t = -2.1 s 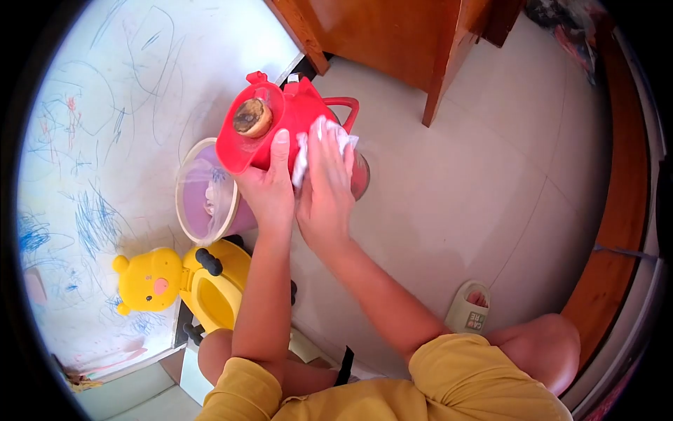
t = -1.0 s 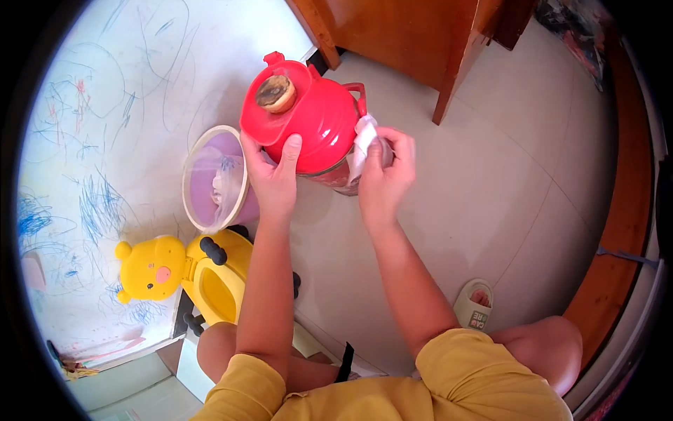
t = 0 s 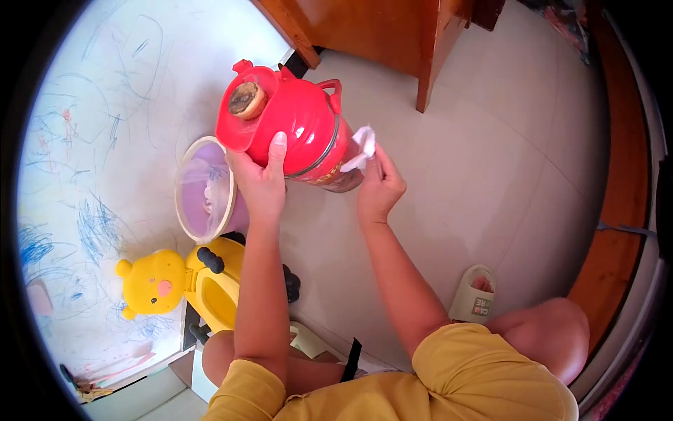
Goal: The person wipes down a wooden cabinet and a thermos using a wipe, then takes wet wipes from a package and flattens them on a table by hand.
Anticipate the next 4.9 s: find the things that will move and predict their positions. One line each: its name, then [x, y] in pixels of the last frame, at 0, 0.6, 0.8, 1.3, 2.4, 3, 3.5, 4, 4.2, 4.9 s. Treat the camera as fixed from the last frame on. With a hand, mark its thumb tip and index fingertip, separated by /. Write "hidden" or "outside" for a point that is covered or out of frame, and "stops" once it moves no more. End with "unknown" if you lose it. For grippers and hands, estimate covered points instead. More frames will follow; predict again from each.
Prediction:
red thermos with cork stopper: [294, 128] [291, 128] [293, 127] [290, 127] [278, 136] [278, 137] [246, 129] [239, 149] stops
crumpled white wipe: [361, 149] [363, 153] [372, 148] [345, 120] [336, 122] [356, 98] [329, 29] [257, 31] [242, 39] [274, 32]
left hand: [279, 134]/[246, 118] [272, 142]/[240, 136] [283, 180]/[279, 178] [274, 190]/[257, 176] [299, 174]/[272, 164] [299, 174]/[287, 177] [277, 143]/[251, 104] [321, 115]/[298, 75] [302, 100]/[304, 79] [302, 107]/[307, 89]
right hand: [369, 154]/[368, 141] [370, 155]/[370, 135] [379, 157]/[379, 139] [341, 141]/[349, 120] [345, 121]/[338, 111] [364, 99]/[359, 87] [333, 32]/[323, 18] [254, 18]/[276, 20] [238, 33]/[256, 22] [263, 30]/[290, 18]

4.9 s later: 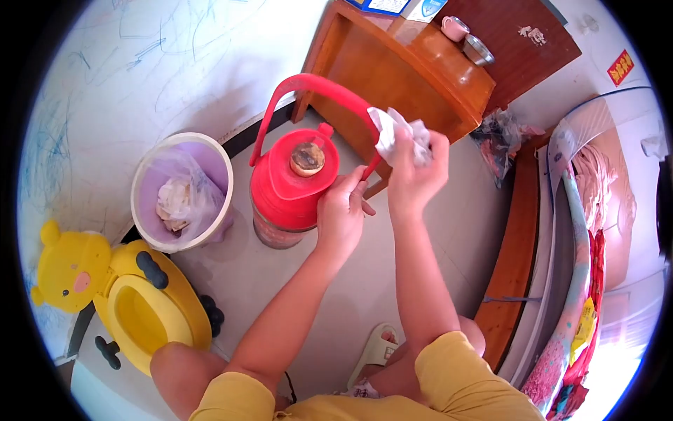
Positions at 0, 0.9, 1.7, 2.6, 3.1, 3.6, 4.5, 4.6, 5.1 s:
red thermos with cork stopper: [293, 184] [290, 185] [285, 188] [248, 182] [280, 191] [271, 182] [267, 179] [275, 183] [274, 183]
crumpled white wipe: [400, 136] [378, 150] [365, 124] [357, 104] [293, 86] [276, 95] [250, 90] [278, 90] [284, 104]
left hand: [364, 184]/[366, 171] [360, 185]/[364, 169] [360, 187]/[362, 170] [335, 132]/[351, 116] [286, 97]/[288, 63] [262, 98]/[265, 85] [250, 80]/[241, 85] [288, 95]/[273, 87] [277, 91]/[275, 72]
right hand: [398, 131]/[412, 136] [379, 146]/[391, 144] [366, 121]/[380, 115] [338, 118]/[362, 87] [319, 95]/[319, 95] [321, 87]/[319, 93] [302, 82]/[311, 96] [309, 86]/[317, 96] [301, 88]/[311, 98]

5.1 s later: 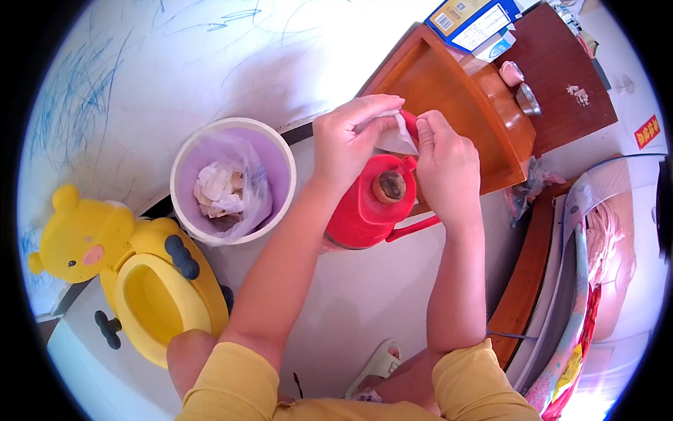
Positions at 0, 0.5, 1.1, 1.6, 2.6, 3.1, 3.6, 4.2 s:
red thermos with cork stopper: [369, 207] [373, 208] [373, 206] [357, 204] [371, 183] [374, 182] [369, 191] [370, 192]
crumpled white wipe: [394, 132] [408, 127] [377, 137] [326, 165] [293, 215] [284, 169] [374, 220] [378, 289]
left hand: [389, 116]/[393, 97] [393, 110]/[406, 97] [370, 119]/[372, 104] [332, 160]/[334, 150] [289, 215]/[296, 200] [242, 184]/[280, 198] [250, 229]/[291, 237] [313, 286]/[341, 289]
right hand: [419, 124]/[422, 135] [419, 126]/[423, 139] [416, 126]/[419, 138] [414, 125]/[418, 137] [289, 254]/[305, 209] [303, 175]/[303, 173] [391, 229]/[378, 208] [384, 298]/[370, 289]

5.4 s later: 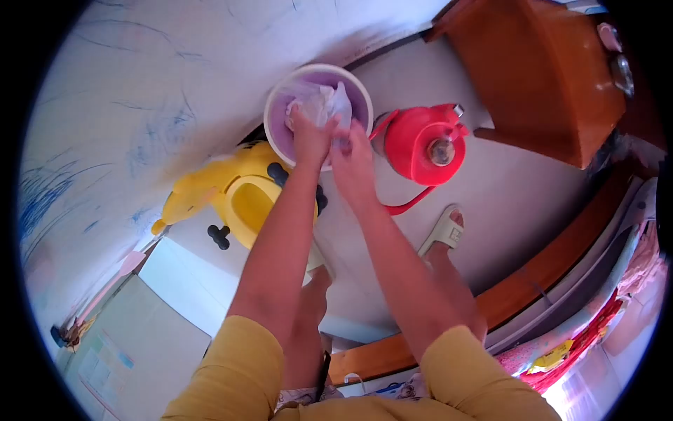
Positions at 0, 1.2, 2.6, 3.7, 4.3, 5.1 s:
red thermos with cork stopper: [423, 144] [442, 145] [489, 62] [489, 84] stops
yellow wet wipes package: [551, 357] [551, 357] [551, 357] [551, 357] [567, 360] hidden
left hand: [324, 116]/[299, 104] [457, 173]/[447, 113] [490, 69]/[483, 42] [566, 364]/[569, 359] [577, 356]/[576, 348] unknown
right hand: [336, 143]/[343, 122] [456, 168]/[451, 164] [502, 71]/[491, 83] [567, 365]/[565, 364] [561, 368]/[555, 370] unknown

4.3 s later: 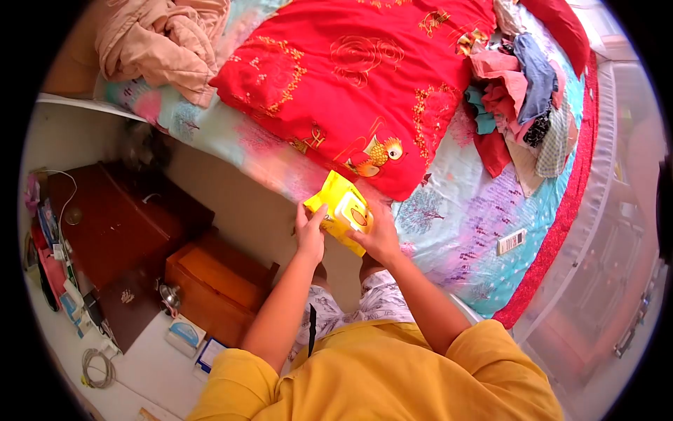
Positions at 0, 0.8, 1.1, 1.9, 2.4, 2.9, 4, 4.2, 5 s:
yellow wet wipes package: [341, 212] [124, 348] [133, 380] [122, 356] [96, 317] [79, 281] stops
left hand: [323, 206]/[318, 199] [134, 361]/[140, 347] [145, 390]/[145, 376] [124, 367]/[127, 353] [98, 324]/[101, 315] [81, 282]/[87, 273] [75, 280]/[73, 283] [75, 279]/[72, 280] [78, 289]/[76, 290]
right hand: [351, 232]/[368, 199] [141, 372]/[110, 340] [149, 395]/[118, 375] [96, 339]/[103, 332] [76, 301]/[85, 296] [70, 287]/[74, 278] [71, 271]/[69, 269] [72, 270]/[71, 267] [76, 277]/[75, 277]

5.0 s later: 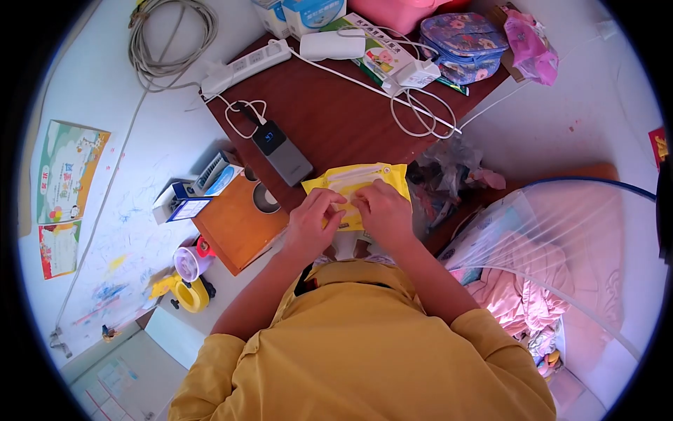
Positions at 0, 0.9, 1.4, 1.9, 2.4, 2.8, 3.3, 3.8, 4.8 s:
fresh white wet wipe: hidden [365, 195] [379, 191] [433, 178] [394, 216] [372, 213] [393, 212] [417, 221] [402, 228]
left hand: [340, 214]/[340, 203] [342, 211]/[338, 198] [345, 209]/[342, 198] [357, 208]/[348, 182] [381, 206]/[378, 190] [357, 206]/[370, 185] [341, 193]/[328, 174] [367, 216]/[365, 202] [371, 239]/[373, 212]
right hand: [359, 201]/[361, 196] [381, 180]/[382, 180] [386, 188]/[394, 176] [454, 167]/[447, 160] [395, 205]/[386, 194] [414, 190]/[423, 170] [402, 211]/[401, 204] [415, 203]/[418, 205] [385, 204]/[381, 198]

